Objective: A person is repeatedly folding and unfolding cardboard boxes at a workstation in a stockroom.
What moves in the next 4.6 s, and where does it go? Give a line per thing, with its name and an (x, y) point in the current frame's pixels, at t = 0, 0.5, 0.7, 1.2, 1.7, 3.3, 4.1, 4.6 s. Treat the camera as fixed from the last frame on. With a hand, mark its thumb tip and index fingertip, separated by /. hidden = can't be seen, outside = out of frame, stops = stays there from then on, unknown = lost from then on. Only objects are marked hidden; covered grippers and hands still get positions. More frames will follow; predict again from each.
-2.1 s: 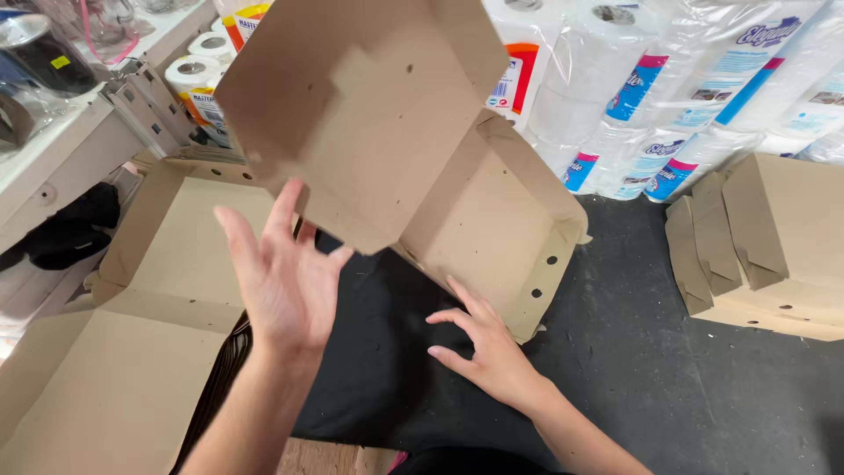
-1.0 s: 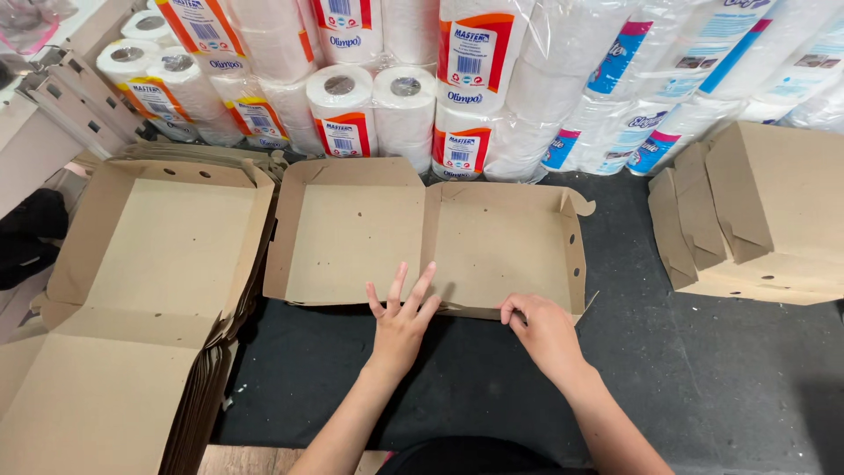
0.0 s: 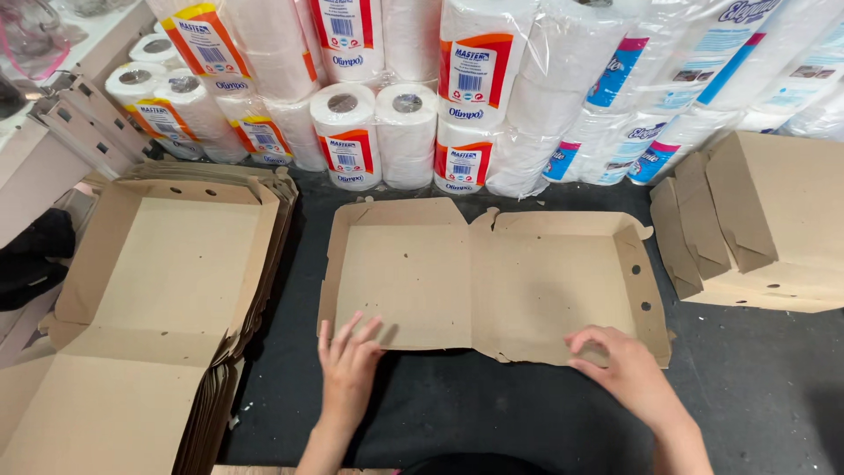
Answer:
brown cardboard clamshell box: (485, 284) (485, 285) (483, 282) (482, 286) (450, 307) (80, 410) (105, 387) (127, 362)
left hand: (385, 354)/(385, 350) (328, 338)/(342, 330) (316, 347)/(327, 342) (317, 311)/(323, 298) (257, 372)/(260, 343) outside outside (159, 451)/(150, 439)
right hand: (569, 357)/(575, 359) (431, 346)/(418, 353) (438, 348)/(424, 358) (564, 366)/(562, 346) (612, 357)/(619, 334) (151, 368)/(151, 302) (154, 356)/(164, 292) (425, 361)/(411, 318)

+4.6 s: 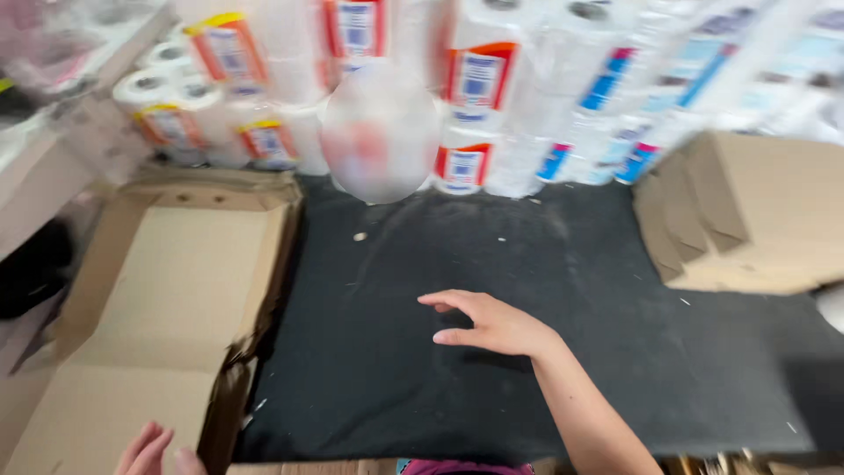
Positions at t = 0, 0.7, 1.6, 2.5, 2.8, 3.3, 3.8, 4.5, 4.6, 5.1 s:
brown cardboard clamshell box: (772, 198) (772, 198) (799, 185) (466, 256) (472, 262) (468, 262) (470, 254) (486, 250) (493, 243) (486, 223)
left hand: (176, 441)/(166, 430) (705, 284)/(741, 275) (763, 212)/(799, 200) (405, 275)/(371, 260) (476, 300)/(476, 272) (486, 291)/(483, 269) (478, 297)/(476, 288) (440, 298)/(419, 246) (449, 298)/(425, 247) (458, 292)/(427, 245)
right hand: (435, 339)/(419, 303) outside outside/(745, 466) (538, 276)/(545, 229) (546, 275)/(546, 234) (596, 269)/(570, 253) (594, 255)/(569, 225) (591, 211)/(592, 185) (596, 200)/(595, 177) (604, 230)/(599, 220)

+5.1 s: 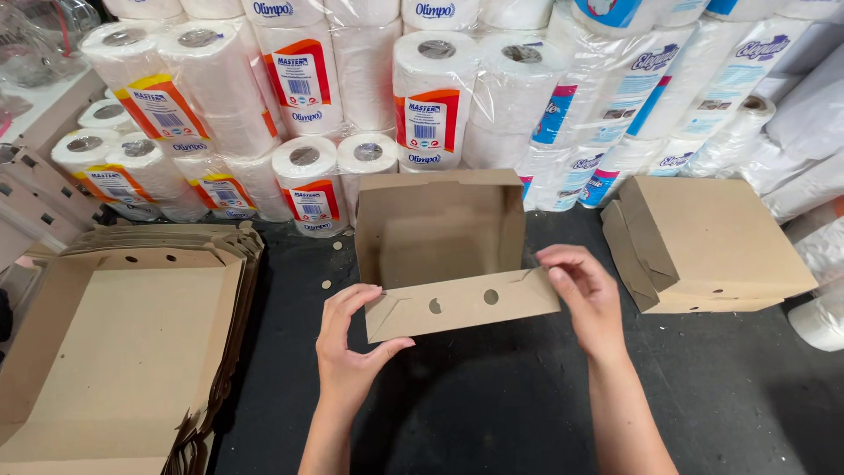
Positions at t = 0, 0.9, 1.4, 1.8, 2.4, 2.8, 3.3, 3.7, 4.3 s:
brown cardboard clamshell box: (448, 257) (449, 267) (447, 268) (448, 270) (449, 277) (448, 279) (449, 287) (467, 279) (493, 243)
left hand: (413, 339)/(378, 293) (407, 352)/(387, 306) (404, 353)/(381, 308) (393, 346)/(382, 313) (362, 325)/(357, 335) (361, 334)/(357, 341) (373, 366)/(368, 364) (375, 369)/(369, 370) (475, 382)/(464, 343)
right hand: (555, 264)/(550, 254) (528, 297)/(529, 310) (571, 282)/(559, 295) (537, 316)/(566, 301) (534, 325)/(567, 310) (612, 343)/(566, 301) (502, 241)/(514, 232) (561, 214)/(547, 211) (600, 259)/(609, 246)

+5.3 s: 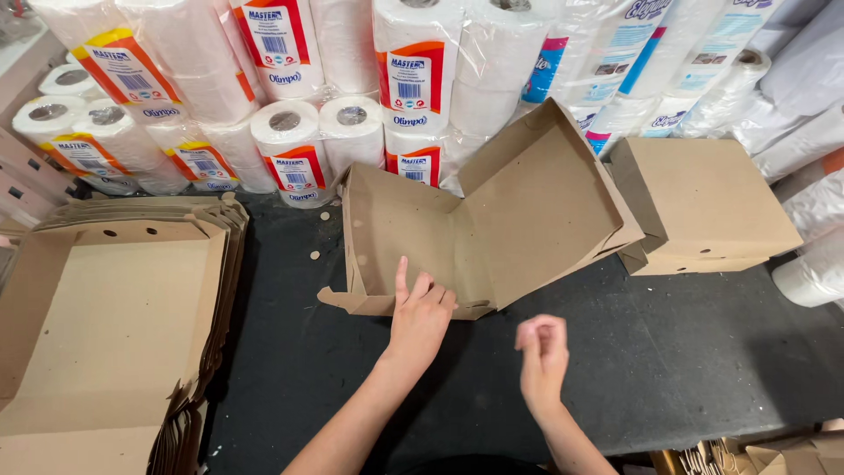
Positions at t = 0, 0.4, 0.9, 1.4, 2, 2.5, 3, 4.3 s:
brown cardboard clamshell box: (475, 235) (471, 236) (469, 239) (463, 250) (368, 271) (380, 277) (382, 275) (378, 265)
left hand: (454, 303)/(444, 299) (455, 306)/(445, 301) (455, 300)/(444, 297) (418, 305)/(401, 320) (349, 343)/(357, 349) (454, 334)/(457, 338) (487, 327)/(484, 329) (455, 212)/(437, 219)
right hand: (528, 319)/(530, 312) (476, 323)/(476, 308) (483, 312)/(475, 312) (531, 335)/(546, 302) (465, 340)/(465, 337) (509, 333)/(507, 327) (511, 327)/(502, 322) (568, 400)/(556, 379)

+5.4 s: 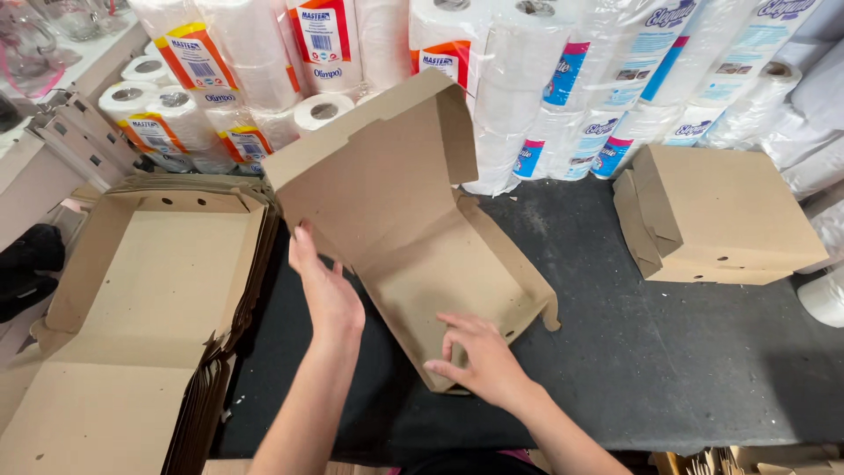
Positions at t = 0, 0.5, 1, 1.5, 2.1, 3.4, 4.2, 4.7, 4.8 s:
brown cardboard clamshell box: (411, 244) (397, 227) (400, 221) (391, 231) (411, 241) (451, 277) (460, 274) (241, 349) (176, 369)
left hand: (299, 234)/(299, 224) (327, 280)/(308, 257) (398, 305)/(401, 314) (399, 307)/(395, 310) (393, 318)/(400, 324) (282, 341)/(296, 338) (274, 323)/(280, 306) outside outside
right hand: (425, 368)/(446, 359) (471, 348)/(464, 343) (511, 289)/(514, 294) (507, 297)/(513, 300) (541, 304)/(552, 312) (427, 369)/(418, 357) (591, 357)/(591, 346) (470, 273)/(468, 266) (410, 253)/(408, 246)

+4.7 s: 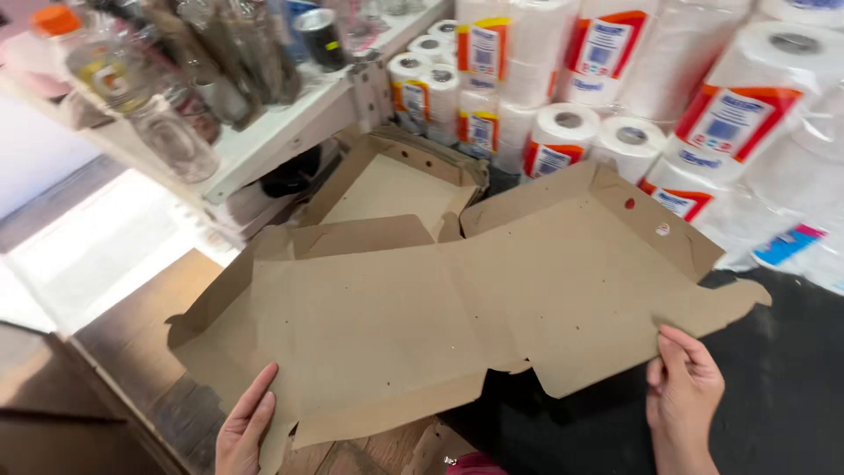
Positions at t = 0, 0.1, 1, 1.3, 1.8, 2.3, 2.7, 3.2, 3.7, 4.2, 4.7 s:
brown cardboard clamshell box: (462, 303) (415, 295) (307, 277) (305, 278) (321, 275) (349, 259) hidden hidden hidden hidden hidden
brown cardboard clamshell box: outside outside outside outside outside outside outside outside outside outside (652, 323)
left hand: (273, 398)/(275, 368) (236, 424)/(234, 393) (236, 403)/(207, 386) (250, 403)/(211, 385) (197, 424)/(167, 403) (437, 310)/(440, 295) outside outside outside outside (563, 307)/(554, 290)
right hand: (661, 336)/(661, 328) (604, 287)/(604, 280) (360, 254)/(365, 207) (363, 268)/(366, 216) (373, 252)/(386, 207) (614, 403)/(630, 375) outside outside outside outside (757, 417)/outside

